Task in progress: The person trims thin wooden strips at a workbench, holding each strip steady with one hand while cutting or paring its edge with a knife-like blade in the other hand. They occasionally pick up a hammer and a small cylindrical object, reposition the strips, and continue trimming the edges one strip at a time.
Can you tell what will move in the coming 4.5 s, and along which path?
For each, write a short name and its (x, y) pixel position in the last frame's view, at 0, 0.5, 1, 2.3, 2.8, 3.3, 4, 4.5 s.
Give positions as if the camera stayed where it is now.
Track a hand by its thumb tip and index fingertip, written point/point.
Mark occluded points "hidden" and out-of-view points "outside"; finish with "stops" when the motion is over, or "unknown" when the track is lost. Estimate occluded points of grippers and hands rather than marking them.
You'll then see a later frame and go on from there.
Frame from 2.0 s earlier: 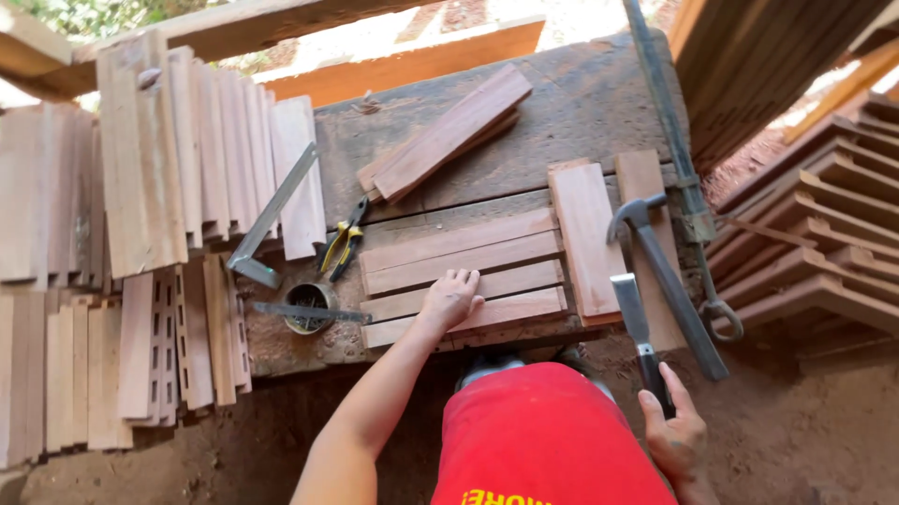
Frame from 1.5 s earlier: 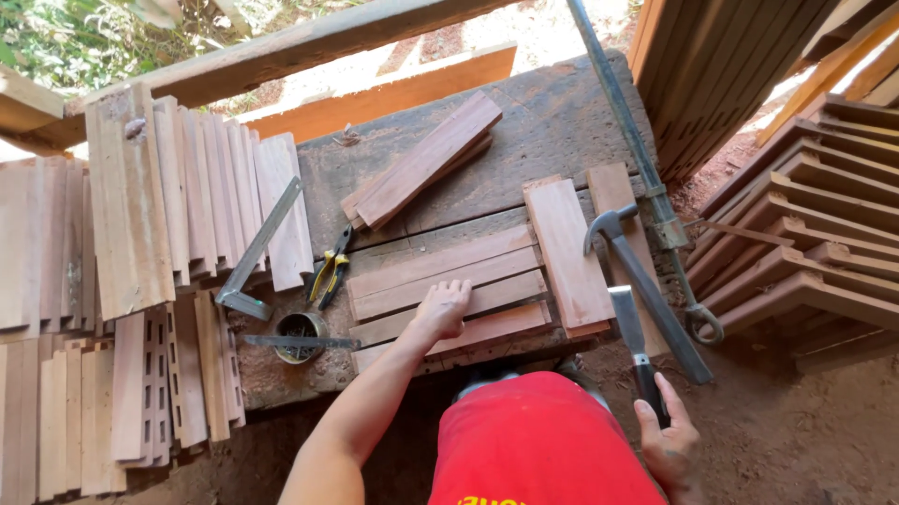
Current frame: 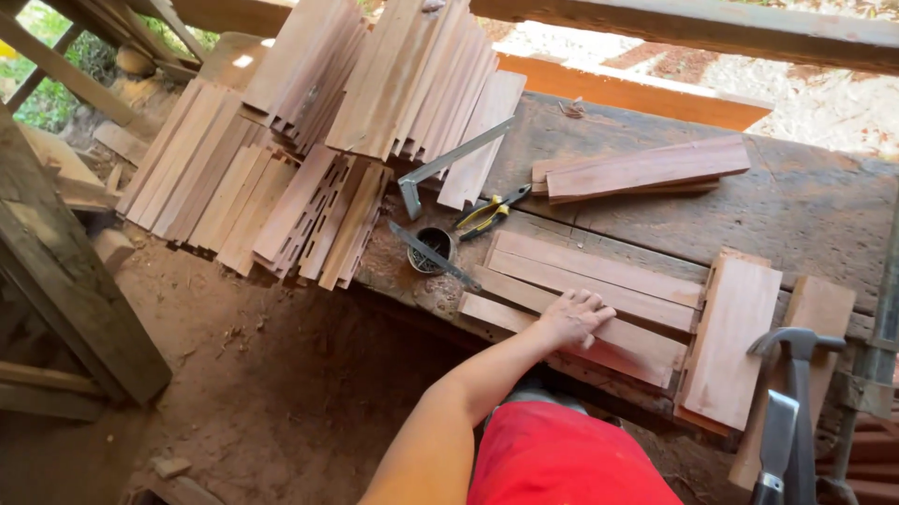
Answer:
chisel with black handle: hidden (631, 394) (655, 299) (776, 328) (720, 335) (694, 339) (686, 334) (687, 338)
claw hammer: (799, 414) (799, 414) (777, 420) outside outside outside (773, 499) (725, 421)
thin wooden strip: (579, 320) (541, 312) stops
left hand: (591, 338)/(610, 312) (642, 430)/(681, 424) (683, 326)/(674, 314) (782, 365)/(815, 328) (753, 362)/(740, 354) (695, 358)/(703, 357) (691, 353)/(696, 351) (684, 361)/(687, 356)

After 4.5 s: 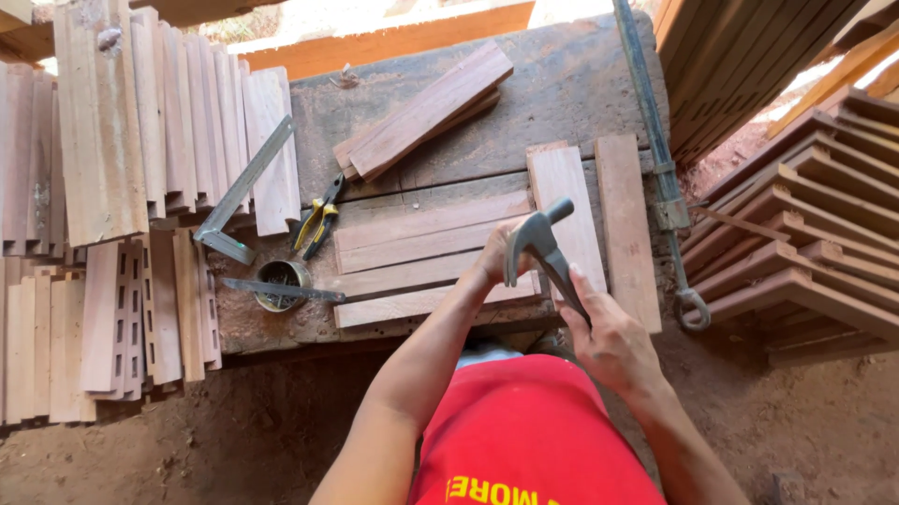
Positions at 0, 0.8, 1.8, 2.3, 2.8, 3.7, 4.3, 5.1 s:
chisel with black handle: (534, 231) (539, 234) (529, 240) (542, 247) (565, 290) (552, 302) (542, 307) (547, 312)
claw hammer: (573, 295) (637, 331) (637, 291) (641, 269) stops
left hand: (542, 251)/(541, 246) (550, 246)/(548, 245) (544, 253)/(542, 248) (555, 259)/(552, 247) (467, 277)/(456, 251) (467, 266)/(462, 245) (466, 269)/(465, 247) (474, 273)/(471, 248)
right hand: (563, 313)/(570, 272) (619, 339)/(644, 283) (623, 294)/(640, 278) (594, 248)/(594, 215) (595, 303)/(587, 291) (559, 346)/(567, 316) (539, 348)/(552, 317) (551, 355)/(562, 325)

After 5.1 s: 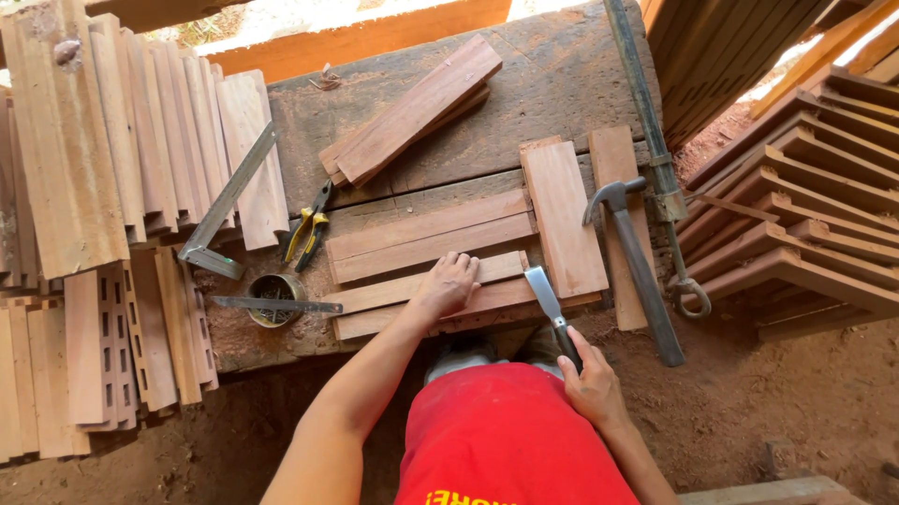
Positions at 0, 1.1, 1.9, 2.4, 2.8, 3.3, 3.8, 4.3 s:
chisel with black handle: (556, 318) (551, 304) (612, 334) (599, 343) (592, 343) (598, 340) (568, 322) (557, 313)
thin wooden strip: (424, 283) (434, 282) (438, 281) (436, 286) (439, 286) (447, 282) (445, 283) (440, 285)
left hand: (478, 282)/(473, 257) (480, 285)/(482, 261) (483, 280)/(477, 262) (481, 270)/(481, 258) (481, 293)/(478, 266) (486, 284)/(481, 256) (491, 286)/(489, 259) (492, 291)/(490, 264)
right hand: (564, 362)/(572, 331) (548, 342)/(557, 315) (615, 380)/(627, 352) (603, 388)/(615, 358) (596, 391)/(609, 360) (603, 388)/(614, 357) (573, 363)/(578, 334) (554, 351)/(558, 328)

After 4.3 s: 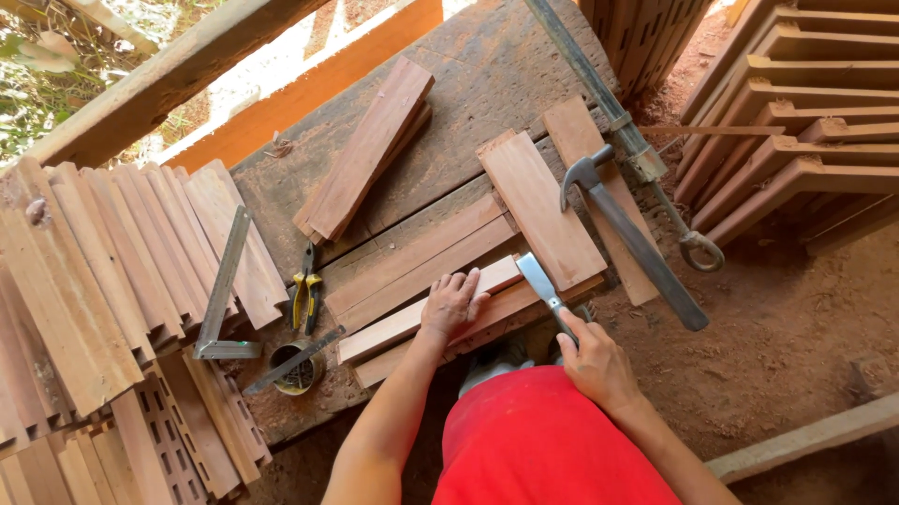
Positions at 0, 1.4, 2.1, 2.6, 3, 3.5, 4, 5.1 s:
chisel with black handle: (552, 300) (628, 304) (621, 302) (615, 296) (586, 302) (564, 301) (554, 298) (596, 328)
thin wooden strip: (428, 309) (402, 292) (433, 306) (424, 304) (427, 302) (427, 299) (426, 303) (430, 313)
left hand: (487, 294)/(478, 268) (434, 296)/(397, 285) (370, 324)/(385, 328) (449, 296)/(436, 274) (456, 297)/(443, 280) (456, 294)/(448, 274) (458, 300)/(450, 275) (465, 302)/(458, 286)
right hand: (560, 339)/(559, 314) (640, 352)/(650, 322) (639, 348)/(646, 318) (632, 342)/(639, 313) (606, 349)/(608, 317) (582, 341)/(578, 309) (562, 336)/(558, 309) (617, 374)/(616, 337)

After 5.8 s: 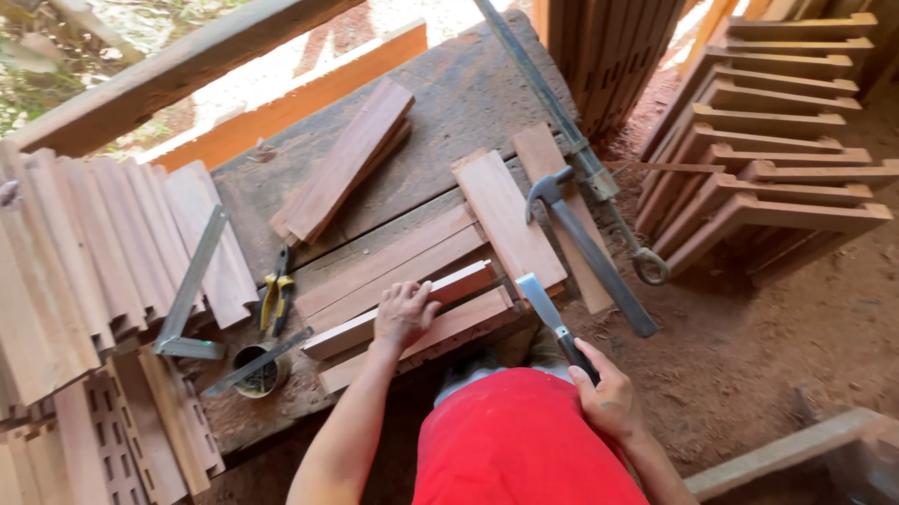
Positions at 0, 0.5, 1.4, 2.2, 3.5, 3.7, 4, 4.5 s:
chisel with black handle: (559, 330) (535, 320) (558, 314) (426, 297) (503, 228) (503, 239) (504, 242) (502, 247)
claw hammer: (591, 254) (591, 254) (591, 254) (586, 239) (647, 337) (647, 338) (640, 328) (627, 281)
left hand: (436, 302)/(427, 281) (424, 304)/(430, 291) (444, 303)/(440, 285) (453, 273)/(439, 274) (532, 228)/(517, 234) (528, 238)/(514, 245) (525, 242)/(513, 249) (519, 249)/(512, 250)
right hand: (576, 374)/(579, 343) (553, 360)/(553, 328) (583, 350)/(578, 324) (613, 302)/(631, 279) (628, 348)/(630, 336) (627, 350)/(629, 336) (620, 336)/(624, 324) (597, 283)/(598, 253)

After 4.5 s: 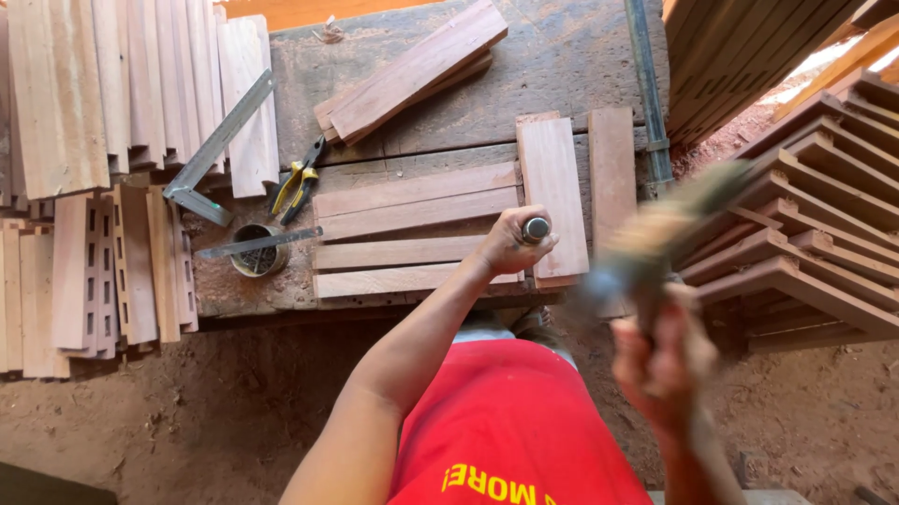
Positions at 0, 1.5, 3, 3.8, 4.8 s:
chisel with black handle: (532, 231) (531, 248) (700, 286) (547, 319) (529, 295)
claw hammer: (655, 320) (625, 353) (607, 254) stops
left hand: (548, 241)/(542, 239) (547, 253)/(540, 252) (466, 269)/(459, 245) (458, 260)/(444, 229) (457, 257)/(444, 232)
right hand: (621, 309)/(638, 280) (632, 353)/(619, 335) (640, 301)/(679, 255) (541, 361)/(558, 336) (530, 334)/(541, 309)

